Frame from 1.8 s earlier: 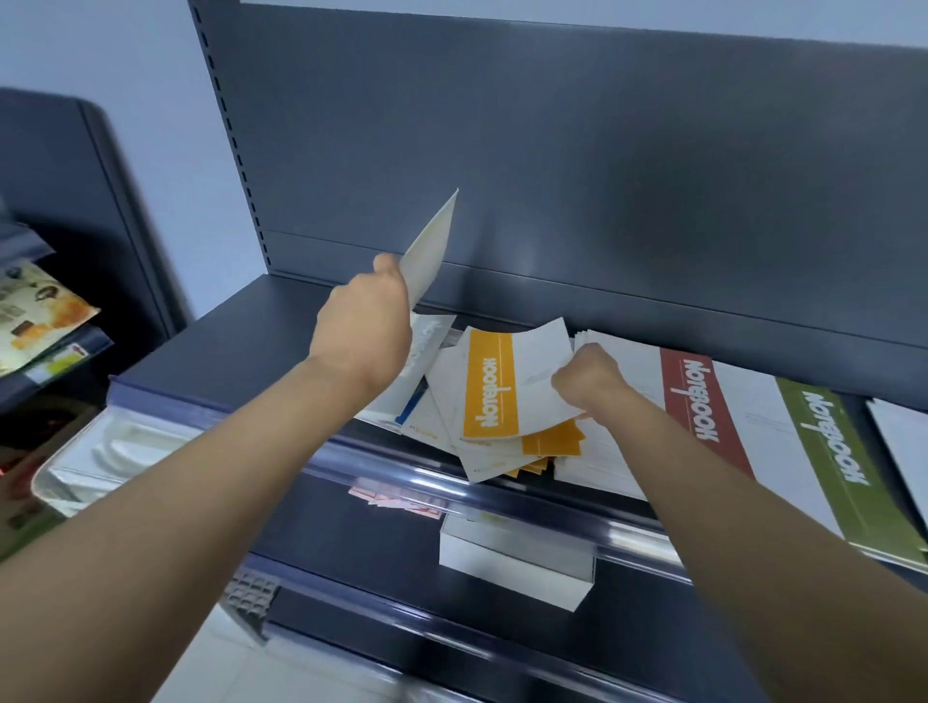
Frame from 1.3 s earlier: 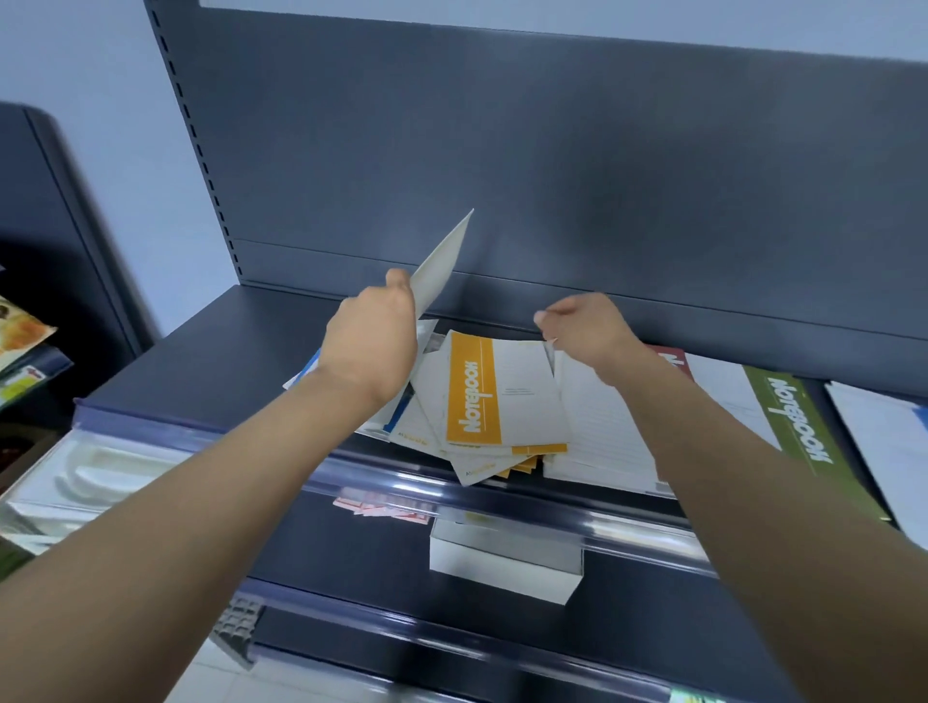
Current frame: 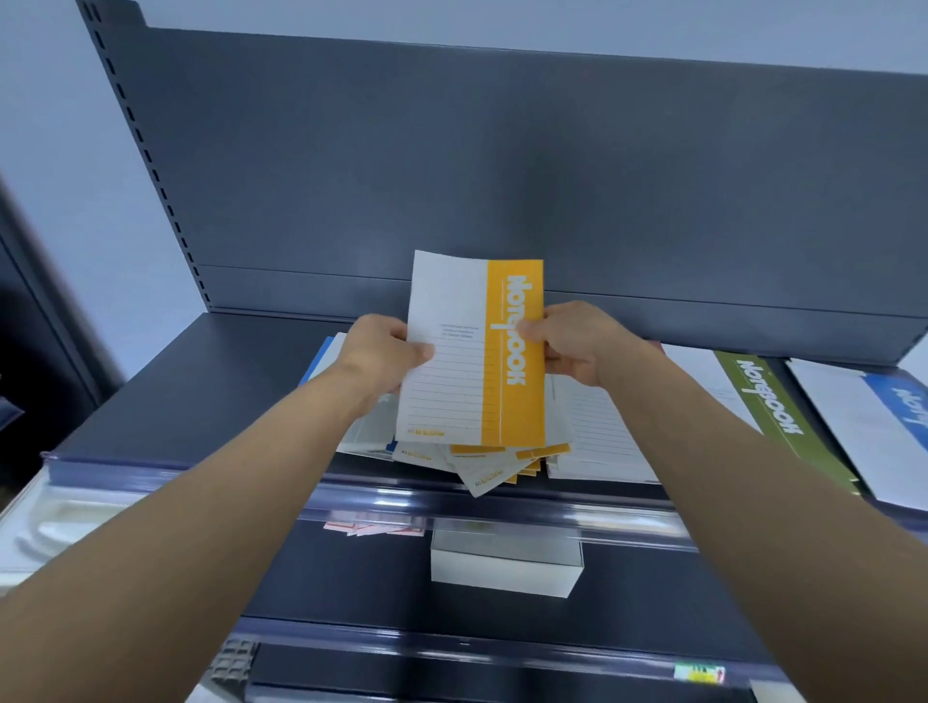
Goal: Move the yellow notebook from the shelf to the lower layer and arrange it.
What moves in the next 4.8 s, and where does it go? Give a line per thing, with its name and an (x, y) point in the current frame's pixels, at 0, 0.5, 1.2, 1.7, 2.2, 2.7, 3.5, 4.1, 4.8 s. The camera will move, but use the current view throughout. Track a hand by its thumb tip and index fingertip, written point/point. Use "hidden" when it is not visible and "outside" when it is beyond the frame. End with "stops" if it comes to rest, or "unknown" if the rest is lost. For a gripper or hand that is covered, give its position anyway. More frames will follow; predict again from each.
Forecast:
yellow-striped notebook: (474, 351) (421, 377) (404, 368) (435, 385) (414, 352) (368, 382) (457, 397) (474, 417) (381, 398)
yellow-striped notebook: (554, 413) (525, 397) (548, 363) (548, 349) (462, 323) (403, 320) hidden hidden hidden
yellow-striped notebook: hidden hidden hidden (513, 418) (513, 418) (499, 403) (526, 398) hidden hidden
yellow-striped notebook: (490, 468) (490, 468) (490, 468) (490, 468) (490, 468) (490, 468) (490, 468) (490, 468) (497, 417)
left hand: (427, 346)/(430, 348) (348, 377)/(351, 379) (341, 368)/(349, 369) (388, 330)/(405, 342) (352, 318)/(363, 296) (316, 360)/(320, 373) (413, 386)/(415, 388) (430, 403)/(416, 389) (341, 390)/(343, 395)
right hand: (515, 328)/(513, 328) (510, 416)/(543, 391) (568, 324)/(553, 324) (512, 290)/(490, 297) (534, 326)/(539, 325) (510, 415)/(530, 384) (539, 357)/(537, 357) (558, 376)/(552, 372) (515, 427)/(528, 407)

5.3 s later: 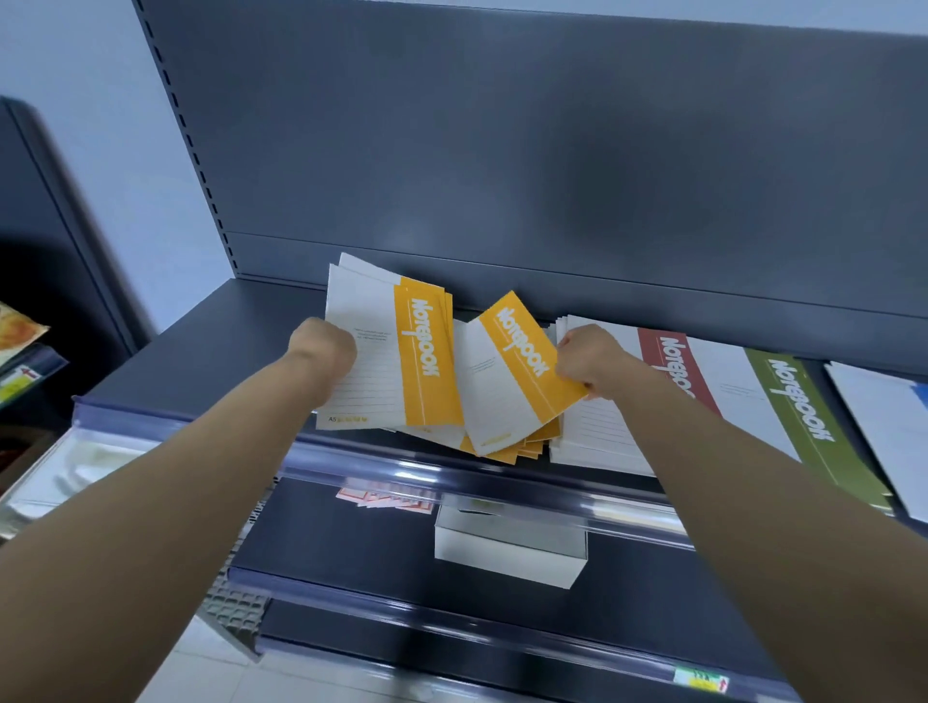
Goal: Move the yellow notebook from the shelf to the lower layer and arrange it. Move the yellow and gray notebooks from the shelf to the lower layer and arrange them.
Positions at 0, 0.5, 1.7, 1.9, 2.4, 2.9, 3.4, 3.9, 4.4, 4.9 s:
yellow-striped notebook: (435, 376) (478, 383) hidden hidden hidden hidden hidden hidden hidden hidden
yellow-striped notebook: (515, 374) (548, 399) hidden hidden hidden hidden hidden hidden hidden hidden
right hand: (562, 361)/(558, 359) (572, 314)/(572, 333) outside unknown

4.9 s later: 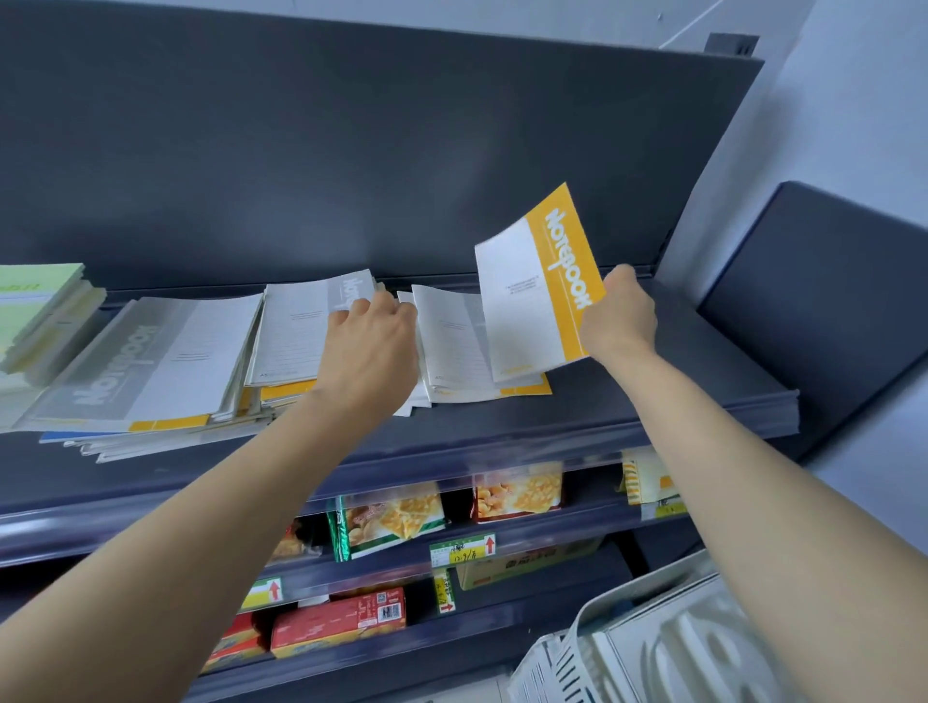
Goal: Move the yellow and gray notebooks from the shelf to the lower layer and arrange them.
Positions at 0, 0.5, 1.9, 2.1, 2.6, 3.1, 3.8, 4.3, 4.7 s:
yellow-striped notebook: (539, 286) (571, 257) (428, 235) (429, 235) (455, 241) (662, 367) hidden hidden hidden
gray-striped notebook: (309, 328) (309, 328) (308, 302) (301, 308) (268, 282) (407, 333) hidden hidden hidden
left hand: (395, 334)/(400, 320) (427, 333)/(410, 324) (242, 330)/(249, 336) (237, 332)/(238, 334) (195, 350)/(198, 328) (330, 370)/(338, 348) unknown
right hand: (612, 308)/(606, 293) (645, 277)/(641, 268) (494, 245)/(489, 236) (498, 246)/(492, 236) (536, 269)/(528, 247) (785, 470)/(786, 435) unknown

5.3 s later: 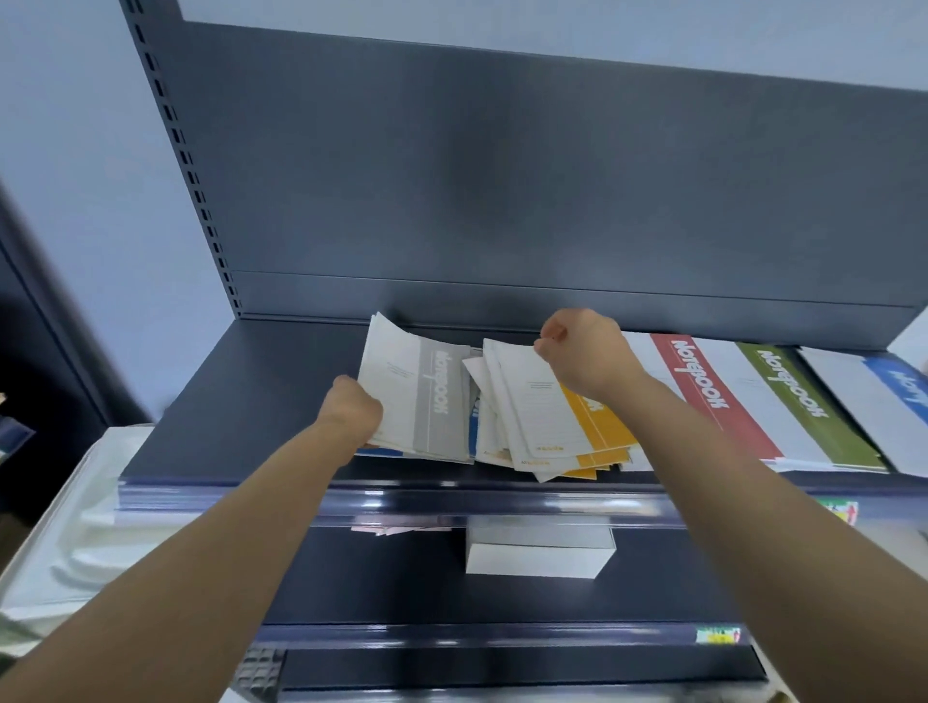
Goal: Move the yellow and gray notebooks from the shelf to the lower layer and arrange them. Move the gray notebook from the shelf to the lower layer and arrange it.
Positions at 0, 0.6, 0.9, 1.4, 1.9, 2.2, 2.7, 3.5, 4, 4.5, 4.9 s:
gray-striped notebook: (415, 393) (416, 418) stops
left hand: (361, 406)/(365, 409) (322, 342)/(313, 316) (72, 269)/(48, 213) unknown
right hand: (546, 336)/(552, 341) (417, 299)/(440, 274) (175, 229)/(200, 184) unknown

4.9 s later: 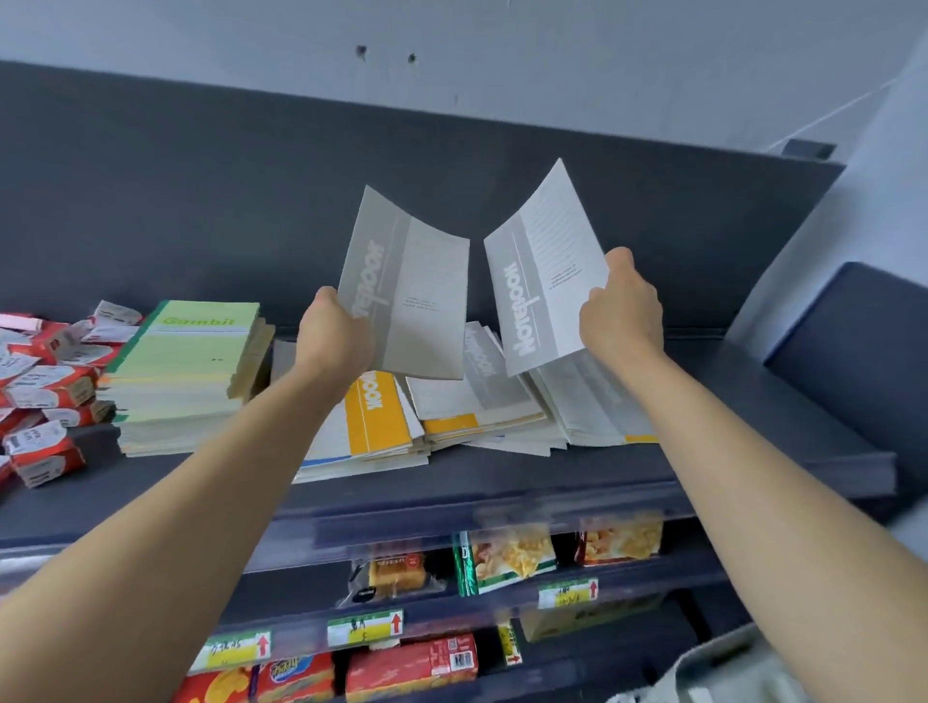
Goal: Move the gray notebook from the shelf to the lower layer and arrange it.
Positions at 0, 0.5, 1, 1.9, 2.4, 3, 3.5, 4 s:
gray-striped notebook: (405, 287) (655, 398) hidden hidden hidden hidden hidden hidden
gray-striped notebook: (545, 272) (897, 525) hidden hidden hidden hidden hidden hidden
left hand: (361, 308)/(348, 296) (591, 397)/(584, 406) outside unknown
right hand: (611, 296)/(602, 278) outside unknown

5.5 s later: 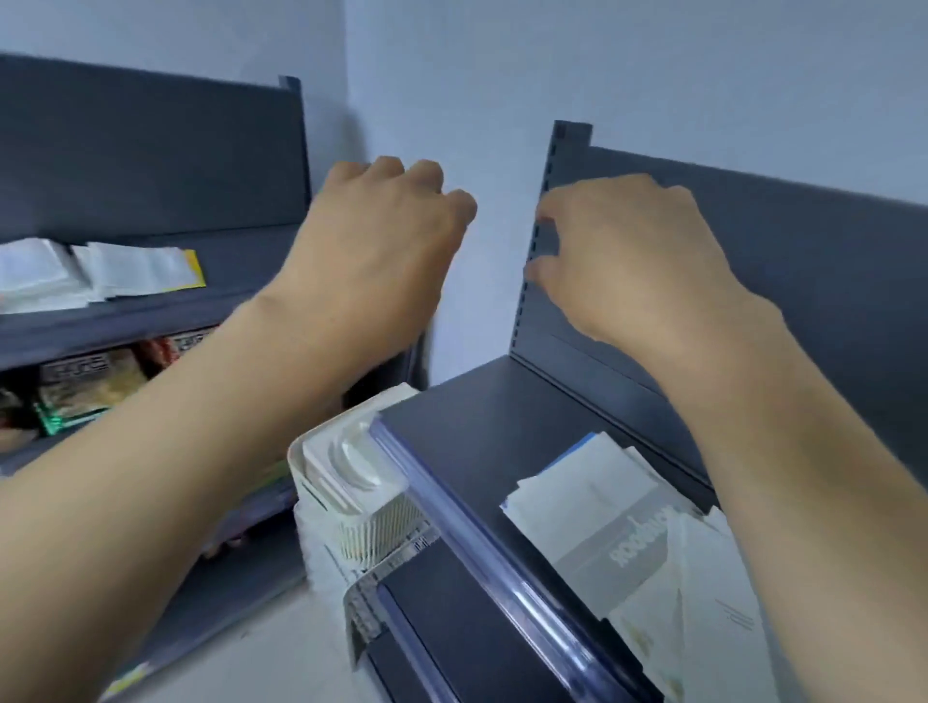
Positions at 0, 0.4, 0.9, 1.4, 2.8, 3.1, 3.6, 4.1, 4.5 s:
gray-striped notebook: (36, 267) (36, 267) (36, 267) (36, 267) (2, 266) outside outside outside (48, 184)
gray-striped notebook: (141, 268) (141, 268) (141, 268) (141, 268) (148, 263) (155, 268) (132, 217) (125, 182) (170, 206)
left hand: (407, 236)/(433, 212) outside outside outside (9, 279)/outside outside outside outside outside
right hand: (553, 245)/(543, 217) (104, 150)/(119, 136) outside (42, 175)/(58, 169) (131, 286)/(185, 268) (171, 274)/(190, 255) (168, 212)/(167, 207) (171, 183)/(164, 182) (210, 211)/(207, 204)

